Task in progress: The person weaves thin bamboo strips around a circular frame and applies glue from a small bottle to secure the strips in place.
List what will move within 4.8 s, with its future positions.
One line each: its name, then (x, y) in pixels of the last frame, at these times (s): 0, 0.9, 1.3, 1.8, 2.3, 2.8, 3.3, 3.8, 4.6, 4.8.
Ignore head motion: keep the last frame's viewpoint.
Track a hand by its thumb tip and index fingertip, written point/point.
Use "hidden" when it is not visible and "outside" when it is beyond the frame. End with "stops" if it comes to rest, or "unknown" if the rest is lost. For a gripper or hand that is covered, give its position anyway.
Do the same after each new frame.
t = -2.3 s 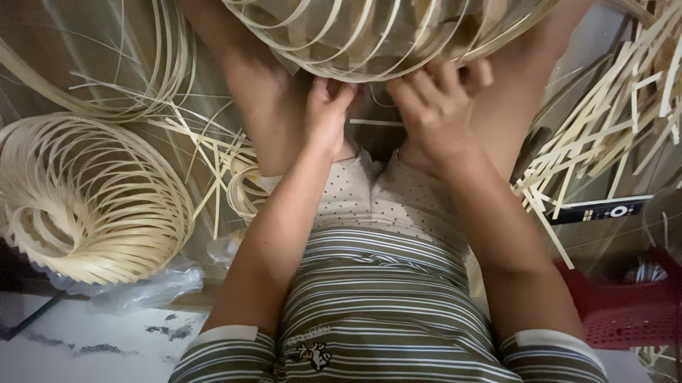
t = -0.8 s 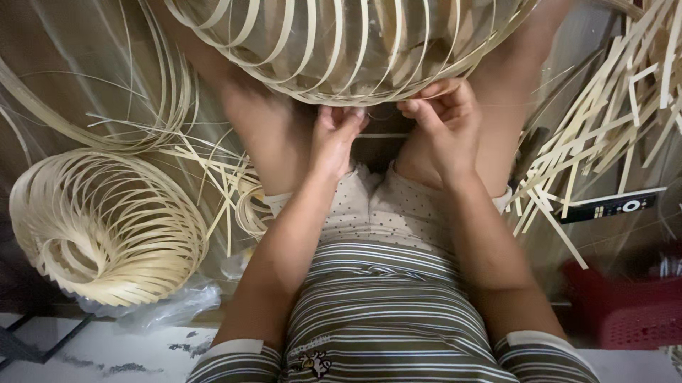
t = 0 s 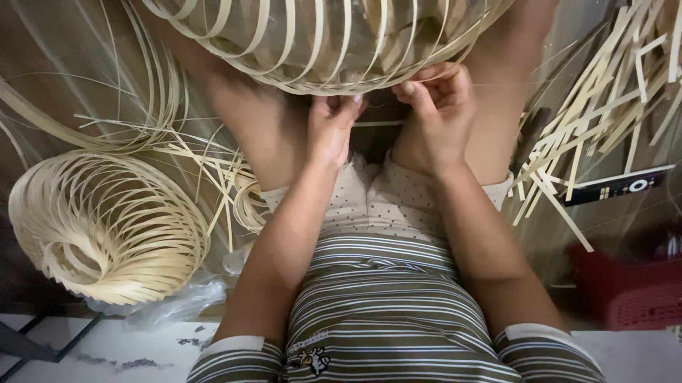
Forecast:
round bamboo weaving frame on mold: (330, 40) (338, 50) (329, 52) (338, 60) (341, 52) (343, 45) outside outside outside outside
left hand: (357, 97)/(342, 74) (358, 97)/(350, 77) (355, 97)/(349, 78) (356, 99)/(346, 77) (348, 108)/(345, 87) (344, 114)/(340, 96) (339, 117)/(335, 94) (237, 90)/(235, 70) (247, 87)/(261, 62) (290, 110)/(317, 98)
right hand: (411, 82)/(425, 75) (405, 88)/(419, 73) (421, 96)/(437, 83) (401, 91)/(407, 79) (503, 97)/(517, 79) (605, 130)/(609, 123) (551, 16)/outside (398, 99)/(401, 74) (590, 46)/(585, 41) (597, 33)/(614, 24)

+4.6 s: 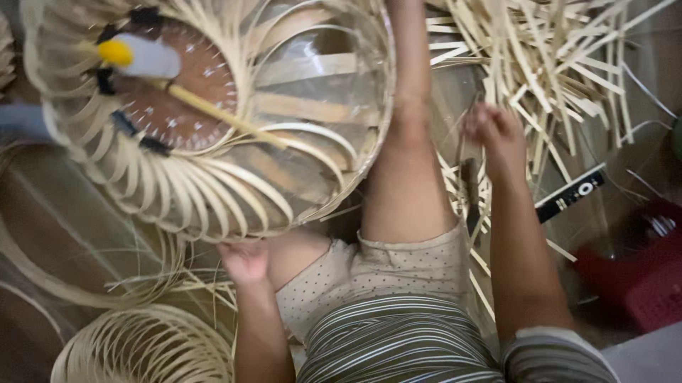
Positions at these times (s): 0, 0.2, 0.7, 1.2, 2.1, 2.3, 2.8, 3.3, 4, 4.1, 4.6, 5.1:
round bamboo weaving frame on mold: (213, 106) (226, 93) (241, 106) (238, 139) stops
long flat bamboo strip: hidden hidden hidden hidden (427, 237) (428, 239) (434, 220) (425, 243) (383, 259) (383, 261) (390, 264) (413, 265)
small bunch of bamboo strips: hidden hidden (507, 58) (545, 116) (450, 221) (417, 233) (441, 200) (454, 221) (372, 239) (370, 236) (427, 170) (465, 94)
left hand: (219, 235)/(226, 213) (262, 236)/(282, 218) (281, 228)/(296, 219) (312, 237)/(326, 228) (363, 215)/(372, 204) (379, 222)/(385, 205) (391, 220)/(362, 185) (390, 224)/(392, 205) (358, 242)/(356, 227) (359, 245)/(359, 231) (348, 238)/(352, 232) (365, 236)/(368, 226)
right hand: (471, 123)/(468, 118) (486, 100)/(496, 90) (502, 104)/(500, 111) (557, 145)/(551, 141) (454, 240)/(452, 217) (442, 250)/(434, 223) (460, 230)/(456, 213) (452, 233)/(454, 204) (393, 248)/(384, 236) (385, 246)/(379, 238) (445, 187)/(438, 186) (469, 115)/(472, 100)

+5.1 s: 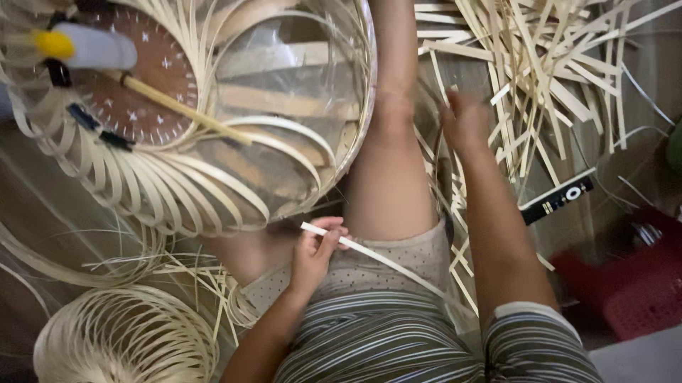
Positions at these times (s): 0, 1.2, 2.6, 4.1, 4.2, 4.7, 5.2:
long flat bamboo strip: (384, 261) (254, 182) (227, 185) (254, 187) (256, 183) (273, 189) (319, 223)
glue bottle with yellow cap: (107, 54) (107, 54) (107, 54) (107, 54) (107, 54) (179, 54) (222, 190)
left hand: (336, 230)/(339, 220) (216, 206)/(181, 189) (222, 203)/(184, 165) (240, 188)/(184, 160) stops
right hand: (445, 107)/(449, 91) (285, 183)/(260, 179) (237, 166)/(214, 160) (164, 107)/(118, 73) (152, 90)/(84, 36) (181, 86)/(192, 61) (229, 198)/(206, 173)

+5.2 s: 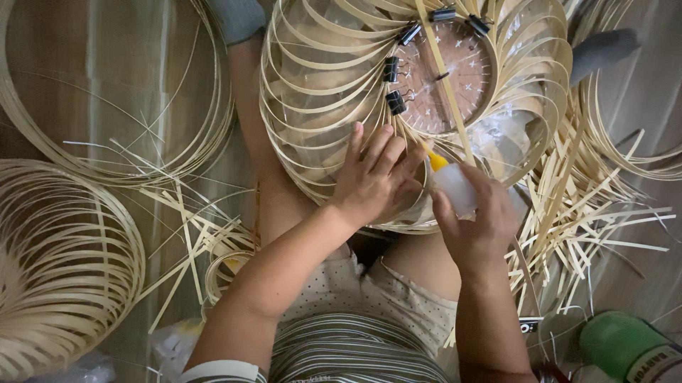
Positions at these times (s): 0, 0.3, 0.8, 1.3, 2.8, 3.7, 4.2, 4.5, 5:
long flat bamboo strip: (520, 255) (519, 255) (519, 257) (525, 264) (471, 202) (465, 199) (460, 193) (469, 205) (479, 215)
glue bottle with yellow cap: (453, 184) (447, 180) (446, 179) (461, 188) (484, 83) stops
black binder clip: (478, 24) (478, 24) (478, 24) (478, 24) (478, 24) (597, 68) (425, 128) (420, 125) (424, 134)
right hand: (437, 191)/(465, 167) (431, 186)/(459, 161) (430, 183)/(460, 162) (445, 187)/(473, 171) (521, 70)/(539, 48) (596, 70)/(593, 67) (427, 135)/(434, 123) (427, 128)/(427, 114) (435, 156)/(451, 124)

